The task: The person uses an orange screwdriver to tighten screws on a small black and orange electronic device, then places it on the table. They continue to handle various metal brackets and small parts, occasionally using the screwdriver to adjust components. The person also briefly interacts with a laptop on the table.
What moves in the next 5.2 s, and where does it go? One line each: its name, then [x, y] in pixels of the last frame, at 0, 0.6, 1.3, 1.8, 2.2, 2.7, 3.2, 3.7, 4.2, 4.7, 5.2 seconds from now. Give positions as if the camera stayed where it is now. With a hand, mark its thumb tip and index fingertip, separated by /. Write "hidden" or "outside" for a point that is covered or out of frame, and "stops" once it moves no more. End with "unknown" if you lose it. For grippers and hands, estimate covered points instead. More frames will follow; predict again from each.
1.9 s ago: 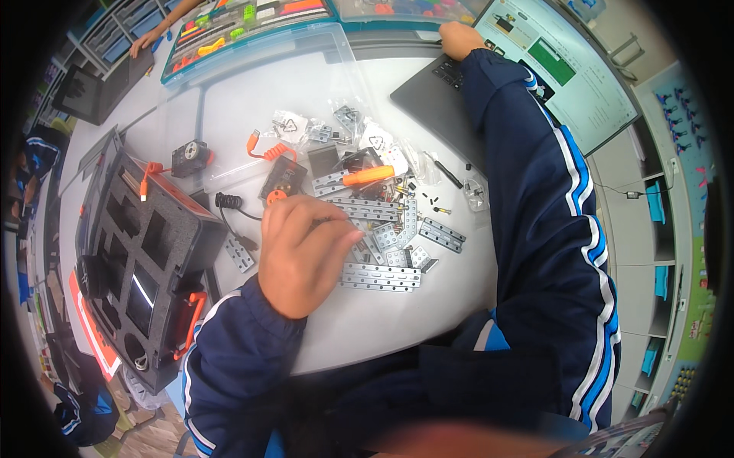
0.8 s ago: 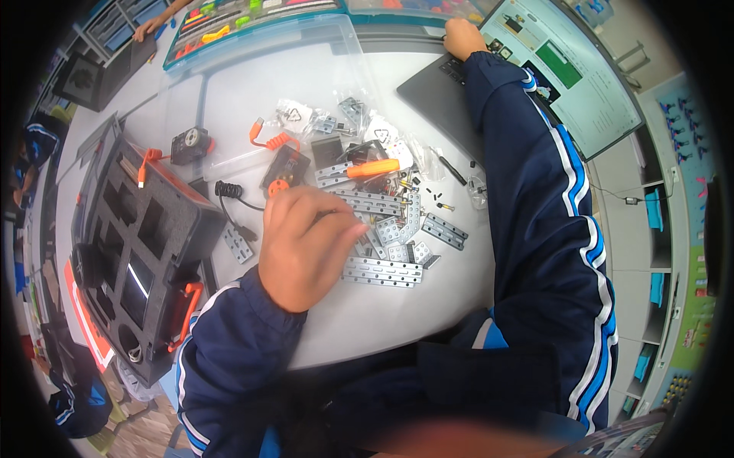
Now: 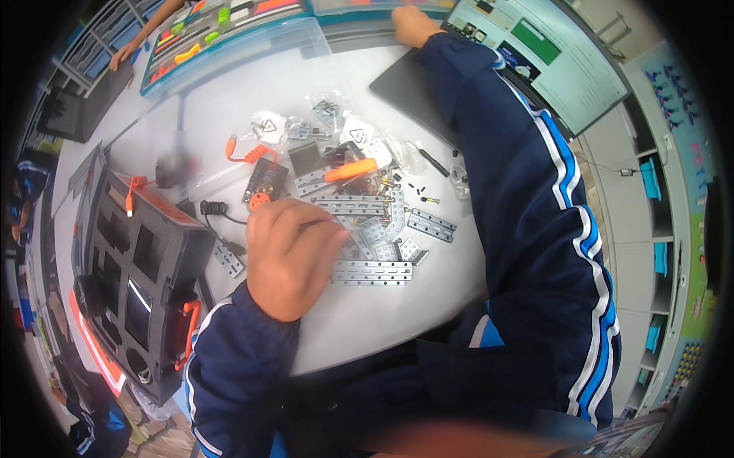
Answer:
left hand: [335, 236]/[333, 230] [339, 237]/[338, 230] [357, 202]/[341, 196] [308, 185]/[302, 183] [311, 216]/[310, 218] [295, 361]/[311, 347] [384, 377]/[380, 310] [441, 387]/[424, 307] [452, 391]/[435, 319] [471, 383]/[482, 349] [477, 376]/[488, 348]
right hand: [399, 27]/[398, 27] [389, 19]/[384, 13] [407, 4]/outside [432, 165]/[429, 121] [470, 287]/[478, 271] [475, 289]/[471, 279] [416, 374]/[424, 287] [408, 361]/[427, 273] [412, 372]/[453, 316] [524, 355]/[478, 394] [535, 319]/[494, 369]

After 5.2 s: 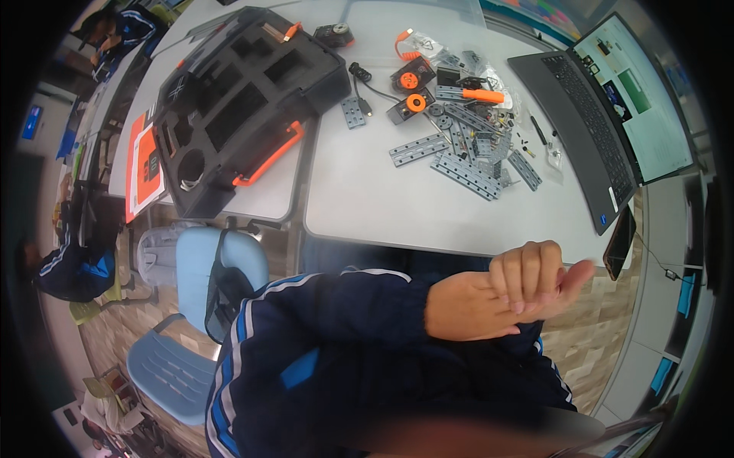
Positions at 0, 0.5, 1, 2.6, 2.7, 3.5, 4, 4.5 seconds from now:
round black speaker with crossed lines: [181, 92] [181, 92] [181, 92] [192, 77] [192, 78] [137, 146] [142, 157] [137, 170]
left hand: [513, 331]/[539, 296] [479, 288]/[469, 319] [467, 297]/[465, 302] [207, 90]/[180, 62] [206, 91]/[183, 68] [152, 143]/[133, 135] [162, 150]/[158, 131] [189, 169]/[191, 163]
right hand: [596, 258]/[551, 298] [490, 277]/[423, 288] [459, 324]/[471, 288] [506, 216]/[486, 219] [507, 215]/[486, 219] stops

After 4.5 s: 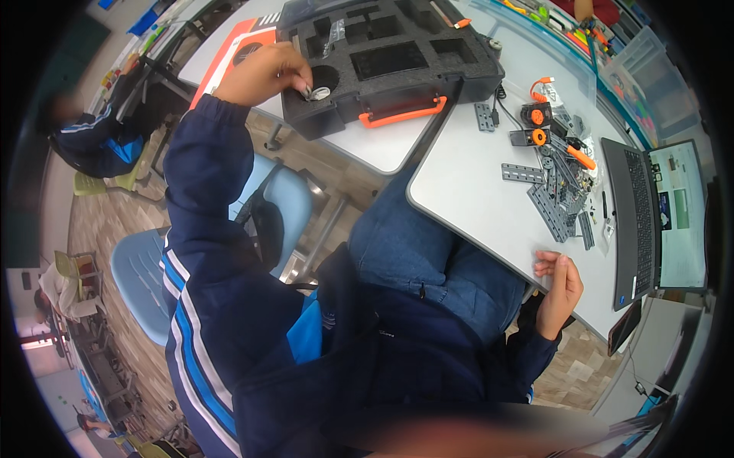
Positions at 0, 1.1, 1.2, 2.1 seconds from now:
coiled white cable: [318, 93] [312, 75] [313, 73] [309, 81]
left hand: [300, 84]/[305, 79] [293, 103]/[305, 85] [294, 104]/[307, 86] [304, 96]/[306, 81]
right hand: [563, 256]/[543, 255] [462, 160]/[456, 156] [409, 107]/[404, 98] [332, 75]/[339, 63]

